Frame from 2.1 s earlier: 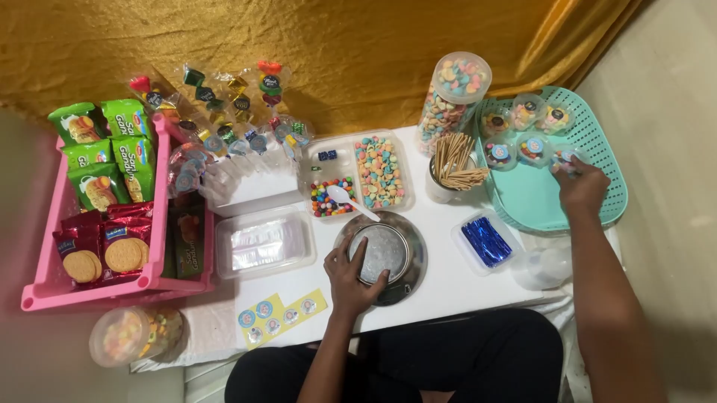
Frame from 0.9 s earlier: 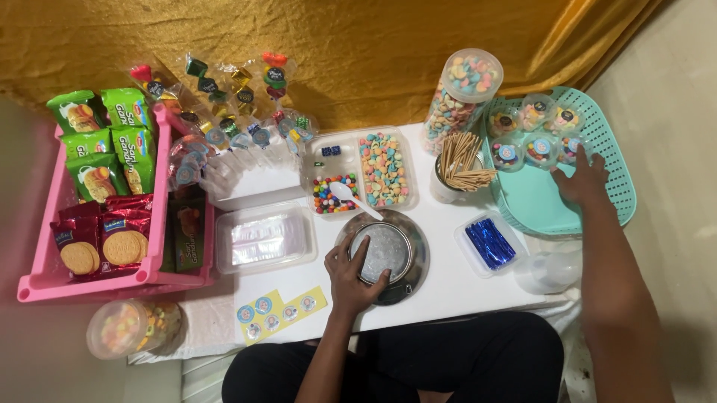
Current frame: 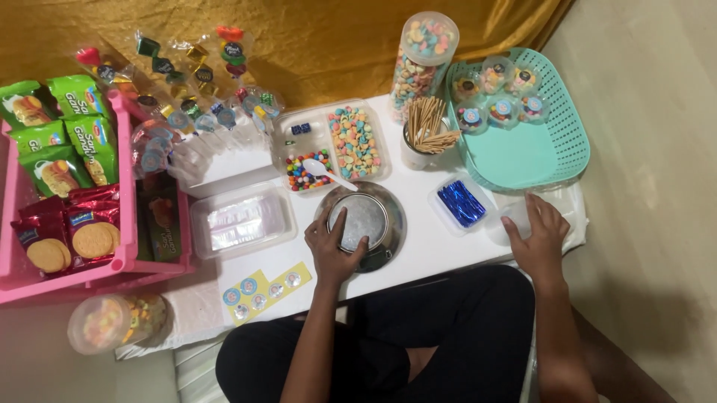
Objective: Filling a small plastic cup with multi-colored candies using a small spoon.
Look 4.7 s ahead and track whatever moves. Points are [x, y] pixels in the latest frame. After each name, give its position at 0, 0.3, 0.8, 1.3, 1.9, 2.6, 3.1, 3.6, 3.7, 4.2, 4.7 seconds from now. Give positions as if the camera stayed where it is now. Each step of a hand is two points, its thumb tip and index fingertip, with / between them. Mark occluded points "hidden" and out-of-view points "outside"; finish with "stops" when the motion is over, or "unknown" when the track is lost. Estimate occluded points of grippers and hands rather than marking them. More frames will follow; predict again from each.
small clear plastic cup with hinged lid: [519, 216] [527, 223] [533, 239] [401, 211] [361, 217] [347, 228] stops
left hand: [368, 237]/[345, 208] [366, 236]/[344, 209] [371, 241]/[344, 210] [382, 270]/[348, 202] [346, 232]/[282, 193] [344, 220]/[339, 202] [365, 242]/[339, 216] [363, 235]/[339, 206] stops
right hand: [502, 219]/[525, 195] [517, 221]/[531, 199] [513, 241]/[546, 217] [432, 202]/[405, 186] [381, 213]/[382, 211] [359, 203]/[365, 207] [345, 178]/[349, 175] [342, 173]/[341, 171] [341, 167]/[342, 166] [336, 170]/[339, 169] [333, 171]/[338, 170]

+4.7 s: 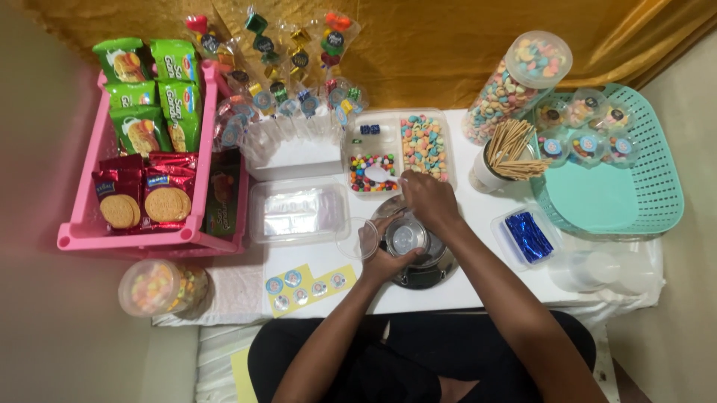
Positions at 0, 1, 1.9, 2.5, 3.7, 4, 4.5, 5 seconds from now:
small white plastic spoon: [392, 178] [398, 174] [397, 175] [438, 221] [441, 232] [427, 193] [397, 171] [400, 171]
round blue candy: hidden hidden [374, 172] [412, 222] [399, 242] stops
right hand: [401, 181]/[403, 180] [407, 177]/[412, 176] [409, 176]/[411, 176] [458, 221]/[460, 220] [459, 238]/[467, 236] [441, 198]/[450, 196] [402, 171]/[408, 167] [411, 173]/[417, 173]

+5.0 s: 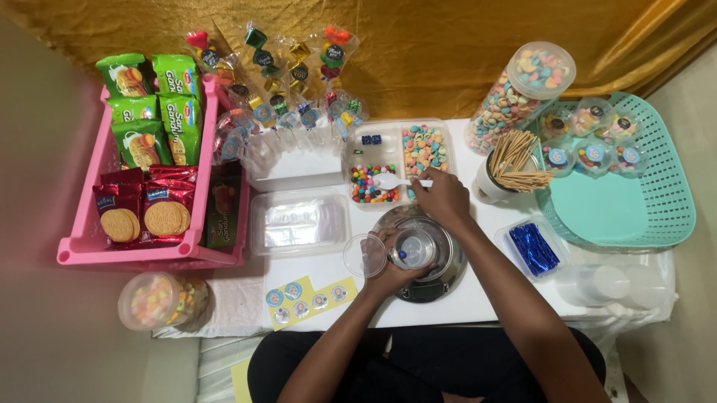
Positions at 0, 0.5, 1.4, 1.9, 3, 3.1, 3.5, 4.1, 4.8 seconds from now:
small white plastic spoon: [402, 181] [422, 196] [432, 245] [434, 247] [398, 184] [397, 185] [406, 184] stops
right hand: [413, 183]/[419, 182] [436, 196]/[441, 194] [437, 248]/[450, 244] [441, 249]/[452, 245] [401, 189]/[412, 193] [404, 191]/[413, 191] [419, 191]/[424, 189] [404, 197]/[413, 199] [415, 192]/[419, 192]

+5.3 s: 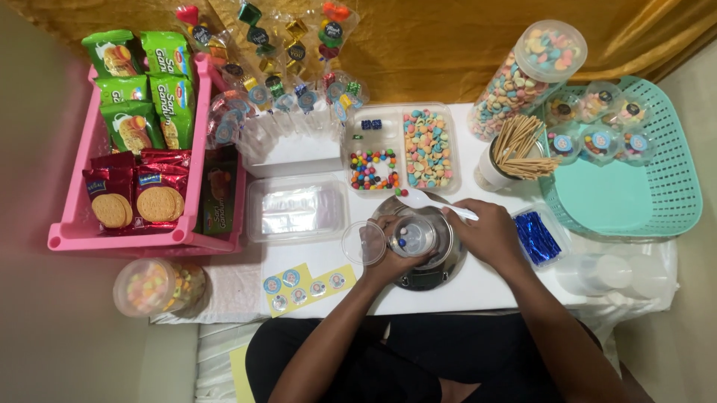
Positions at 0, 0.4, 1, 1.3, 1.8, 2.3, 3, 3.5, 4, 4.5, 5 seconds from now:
small white plastic spoon: [435, 204] [441, 242] [439, 243] [436, 244] [431, 244] [439, 243] [400, 175] [397, 172] [397, 171] [403, 172] [441, 223]
right hand: [446, 210]/[451, 209] [455, 250]/[462, 246] [447, 254]/[456, 247] [448, 253]/[455, 245] [440, 253]/[449, 247] [446, 253]/[457, 249] [400, 181]/[413, 187] [400, 176]/[407, 179] [399, 174]/[405, 177] [417, 175]/[419, 178] [453, 229]/[459, 225]

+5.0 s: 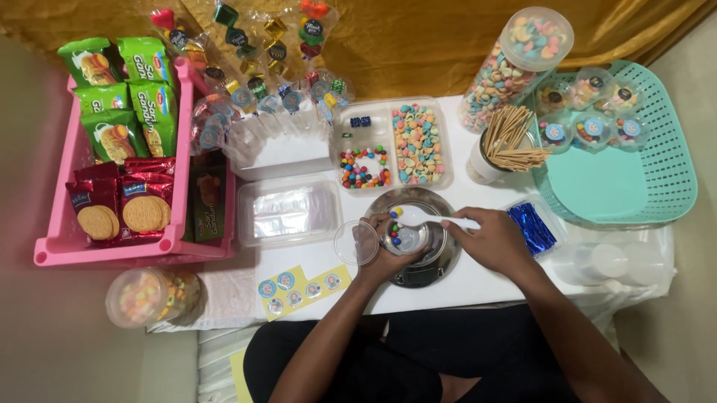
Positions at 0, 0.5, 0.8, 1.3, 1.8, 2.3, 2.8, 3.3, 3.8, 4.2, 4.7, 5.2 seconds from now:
small white plastic spoon: [432, 218] [435, 234] [431, 238] [427, 232] [418, 240] [413, 233] [425, 234] [428, 221] [391, 170] [390, 169] [392, 166] [432, 221]
right hand: [445, 224]/[451, 220] [450, 239]/[459, 234] [444, 242]/[452, 236] [443, 238]/[456, 236] [426, 238]/[443, 246] [427, 223]/[437, 233] [431, 228]/[448, 230] [435, 223]/[447, 216] [396, 175]/[419, 180] [397, 172]/[410, 166] [404, 167]/[414, 172] [445, 224]/[464, 238]

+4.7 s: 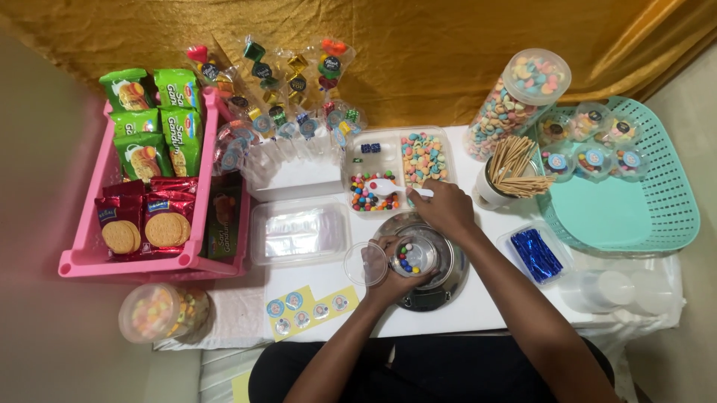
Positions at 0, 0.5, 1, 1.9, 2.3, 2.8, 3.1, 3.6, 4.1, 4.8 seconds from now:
small white plastic spoon: [401, 189] [440, 242] [442, 261] [435, 266] [434, 262] [443, 260] [445, 238] [402, 198] [396, 196] [396, 196]
right hand: [413, 191]/[422, 195] [452, 245]/[471, 261] [454, 265]/[478, 284] [433, 269]/[459, 285] [433, 265]/[457, 283] [444, 267]/[472, 281] [455, 244]/[480, 255] [403, 205]/[422, 210] [398, 201]/[410, 199] [402, 197]/[417, 203]

